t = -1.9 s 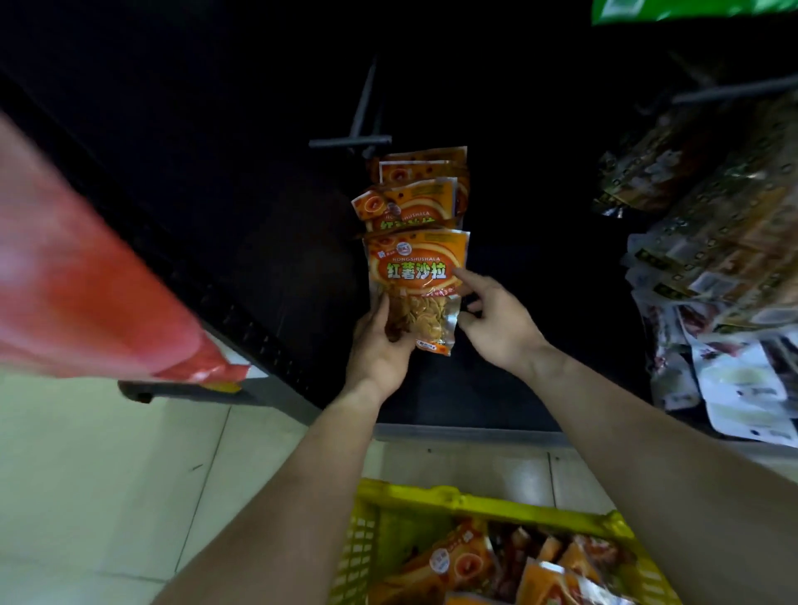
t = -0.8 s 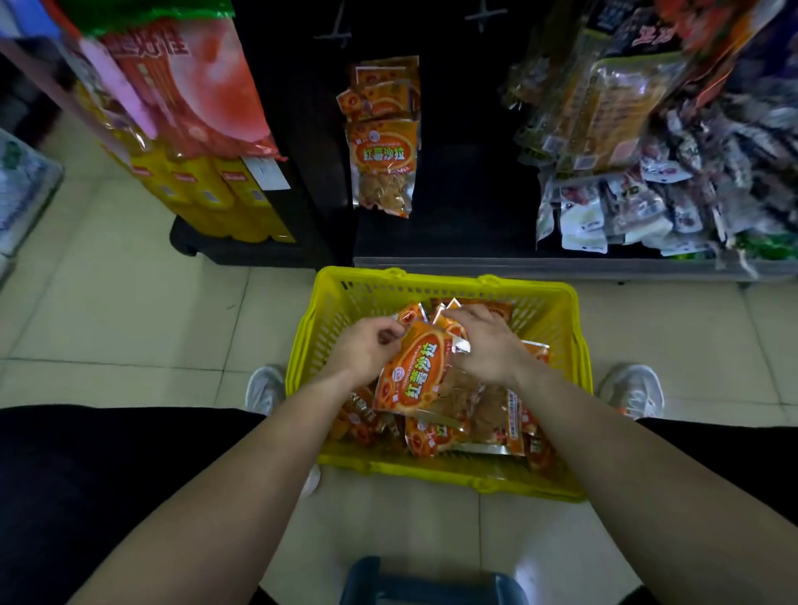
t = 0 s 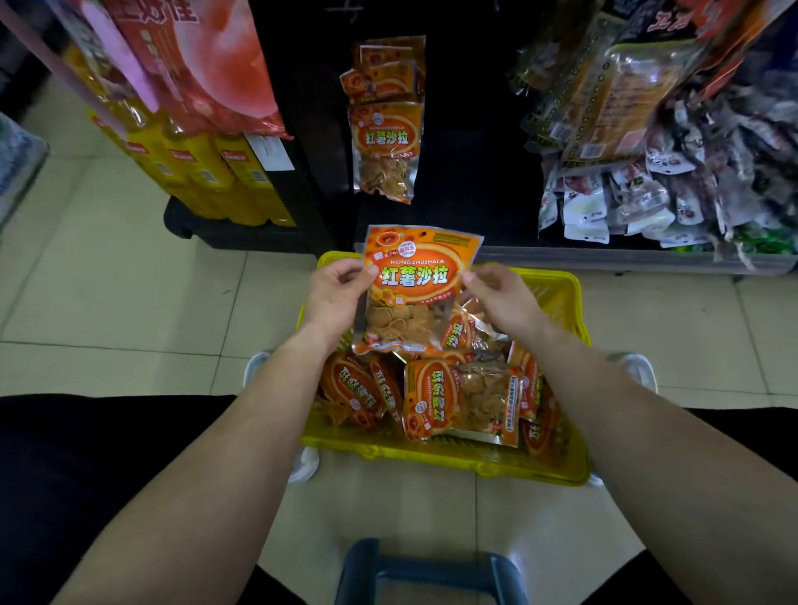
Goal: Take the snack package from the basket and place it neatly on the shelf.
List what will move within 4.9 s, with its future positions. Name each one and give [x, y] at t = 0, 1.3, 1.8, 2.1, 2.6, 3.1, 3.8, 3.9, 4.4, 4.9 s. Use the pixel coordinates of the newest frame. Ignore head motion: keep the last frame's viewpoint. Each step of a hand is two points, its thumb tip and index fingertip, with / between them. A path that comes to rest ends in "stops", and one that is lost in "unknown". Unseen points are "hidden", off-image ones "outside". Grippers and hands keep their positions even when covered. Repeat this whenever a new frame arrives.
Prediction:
orange snack pouch: [411, 289] [403, 289] [398, 280] [427, 284] [435, 303] [438, 309] [429, 285] [428, 283] [425, 203] [395, 141]
orange snack pouch: [461, 400] [450, 301] [449, 289] [431, 307] [434, 314] [439, 314] [428, 292] [427, 289] [424, 206] [397, 145]
left hand: [374, 266]/[378, 270] [394, 267]/[405, 270] [403, 250]/[407, 255] [400, 247]/[398, 259] [412, 255]/[409, 258] [401, 249]/[405, 257] [384, 233]/[391, 239] [384, 228]/[391, 235] [373, 171]/[367, 175] [361, 184]/[354, 176]
right hand: [465, 275]/[468, 281] [469, 297]/[467, 289] [461, 286]/[464, 280] [444, 300]/[462, 284] [468, 248]/[472, 254] [479, 240]/[470, 268] [455, 284]/[459, 268] [455, 278]/[460, 266] [455, 193]/[460, 193] [418, 137]/[425, 136]

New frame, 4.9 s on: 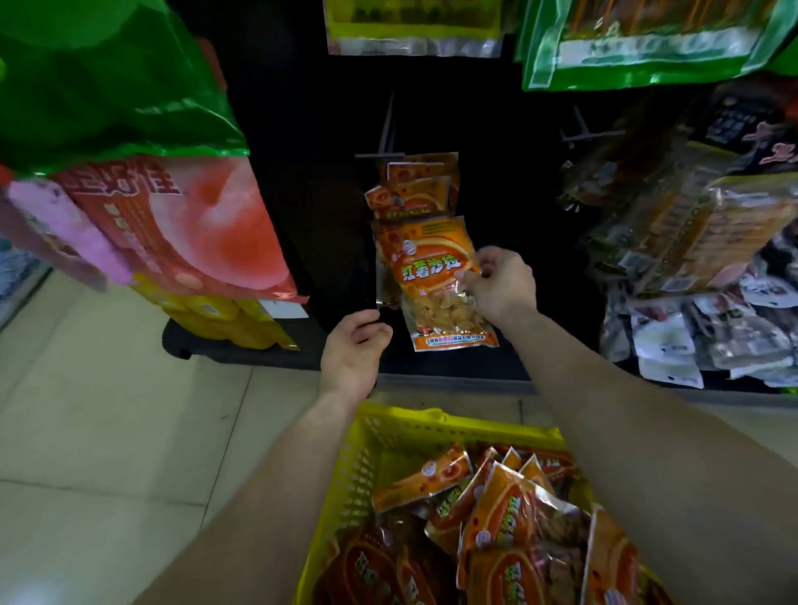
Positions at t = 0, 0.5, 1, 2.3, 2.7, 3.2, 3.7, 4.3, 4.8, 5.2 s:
orange snack pouch: [431, 277] [435, 269] [434, 294] [413, 267] [413, 260] [415, 254] stops
orange snack pouch: [435, 284] [434, 277] [434, 301] [411, 277] [412, 267] [409, 289] [413, 303] stops
orange snack pouch: [517, 514] [517, 514] [517, 514] [517, 514] [517, 514] [517, 514] [517, 514] [517, 514] [508, 514] [507, 540]
left hand: [389, 326]/[380, 313] [428, 320]/[412, 295] [423, 349]/[403, 318] [422, 322]/[392, 285] [419, 314]/[395, 274] [416, 327]/[398, 292] [424, 429]/[407, 386] [494, 550]/[469, 508] [474, 518]/[474, 522] [456, 521]/[453, 515]
right hand: [457, 267]/[466, 265] [451, 266]/[453, 257] [452, 290]/[456, 281] [424, 322]/[449, 278] [427, 311]/[448, 265] [430, 324]/[464, 283] [516, 418]/[530, 374] [560, 529]/[566, 505] [519, 512]/[513, 463] [517, 526]/[523, 499]

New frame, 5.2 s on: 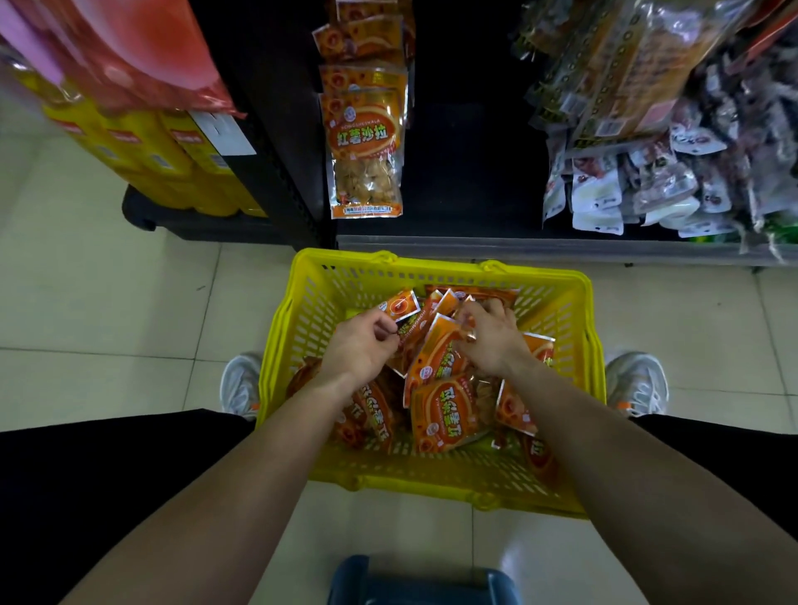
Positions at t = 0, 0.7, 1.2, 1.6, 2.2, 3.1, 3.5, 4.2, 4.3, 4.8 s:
orange snack pouch: [445, 359] [462, 285] [413, 292] [369, 280] [378, 267] [418, 289] [419, 296] [450, 231] [457, 229] [474, 222]
orange snack pouch: [454, 413] [454, 413] [454, 413] [449, 411] [440, 327] [426, 308] [422, 302] [435, 250] [443, 249] [455, 239]
left hand: [400, 335]/[397, 332] [411, 285]/[394, 265] [390, 287]/[389, 282] [347, 277]/[347, 275] [357, 276]/[359, 277] [381, 276]/[382, 278] [369, 269]/[382, 282] [414, 303]/[395, 300] [406, 310]/[395, 301] [394, 297]/[382, 289]
right hand: [452, 345]/[459, 325] [490, 269]/[489, 266] [470, 320]/[469, 319] [444, 385]/[435, 360] [463, 318]/[460, 303] [451, 287]/[474, 283] [447, 287]/[450, 282] [467, 241]/[474, 238] [471, 240]/[478, 237] [482, 234]/[488, 228]

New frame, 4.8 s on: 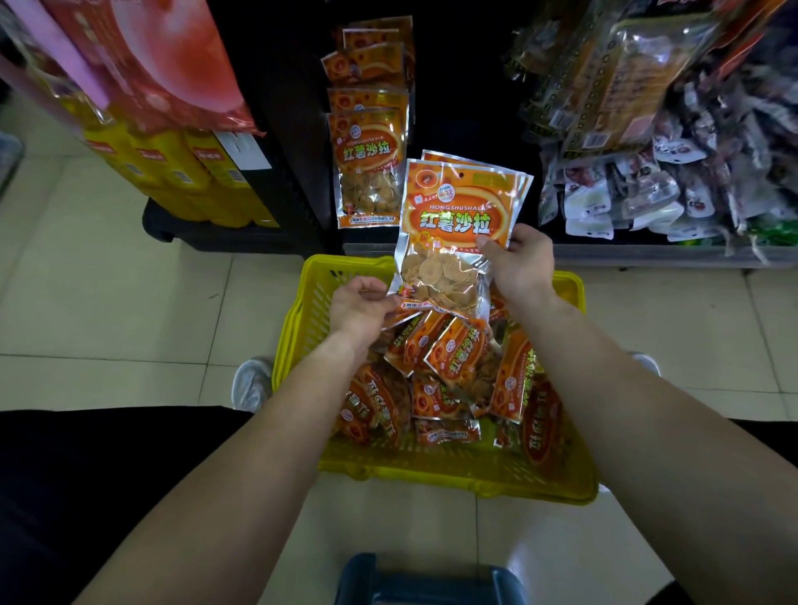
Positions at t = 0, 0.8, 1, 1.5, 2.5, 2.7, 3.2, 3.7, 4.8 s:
orange snack pouch: [470, 227] [460, 215] [445, 216] [404, 199] [388, 145] [358, 141] [360, 132] [354, 124] [354, 124]
orange snack pouch: [453, 242] [448, 230] [437, 231] [392, 205] [369, 157] [360, 152] [358, 165] [350, 163] [350, 163]
left hand: [398, 298]/[386, 290] [406, 301]/[392, 283] [417, 292]/[385, 262] [400, 254]/[376, 230] [360, 208]/[339, 189] [381, 218]/[372, 201] [370, 217]/[360, 196] [367, 215]/[367, 200] [419, 330]/[418, 332]
right hand: [478, 238]/[484, 232] [477, 222]/[482, 216] [468, 217]/[473, 209] [432, 202]/[438, 198] [396, 174]/[401, 170] [381, 166]/[388, 165] [388, 225]/[395, 222] [418, 210]/[424, 209] [451, 343]/[474, 306]

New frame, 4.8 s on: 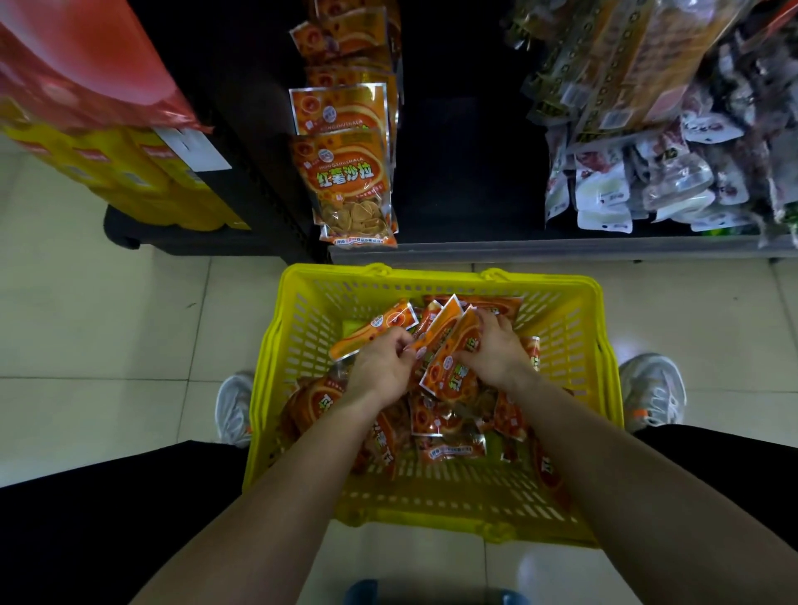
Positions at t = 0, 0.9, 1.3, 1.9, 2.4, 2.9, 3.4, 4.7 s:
bunch of orange snack pouches: [451, 354] [440, 295] [501, 354] [496, 266] [447, 227] [464, 212] [451, 228] [457, 114]
left hand: [415, 345]/[414, 348] [356, 241]/[369, 233] [334, 238]/[350, 224] [394, 212]/[378, 180] [348, 169]/[351, 162] [411, 230]/[369, 189] [361, 175]/[344, 209] [376, 157]/[366, 146]
right hand: [452, 356]/[476, 312] [475, 256]/[505, 272] [571, 213]/[593, 222] [576, 131]/[580, 140] [520, 152]/[513, 150] [498, 175]/[509, 155] [483, 173]/[509, 181] [476, 96]/[488, 93]

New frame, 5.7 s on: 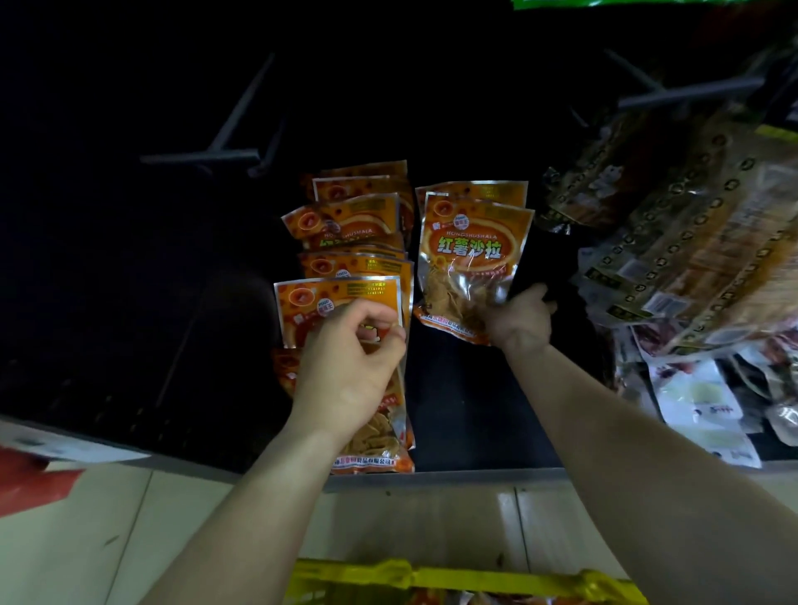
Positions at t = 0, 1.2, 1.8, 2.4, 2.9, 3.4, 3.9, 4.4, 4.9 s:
bunch of orange snack pouches: [470, 262] [463, 240] stops
left hand: [403, 327]/[402, 319] [408, 334]/[407, 320] outside outside outside outside outside outside outside
right hand: [468, 303]/[528, 293] [453, 329]/[467, 292] outside/[568, 604] outside outside outside outside outside outside

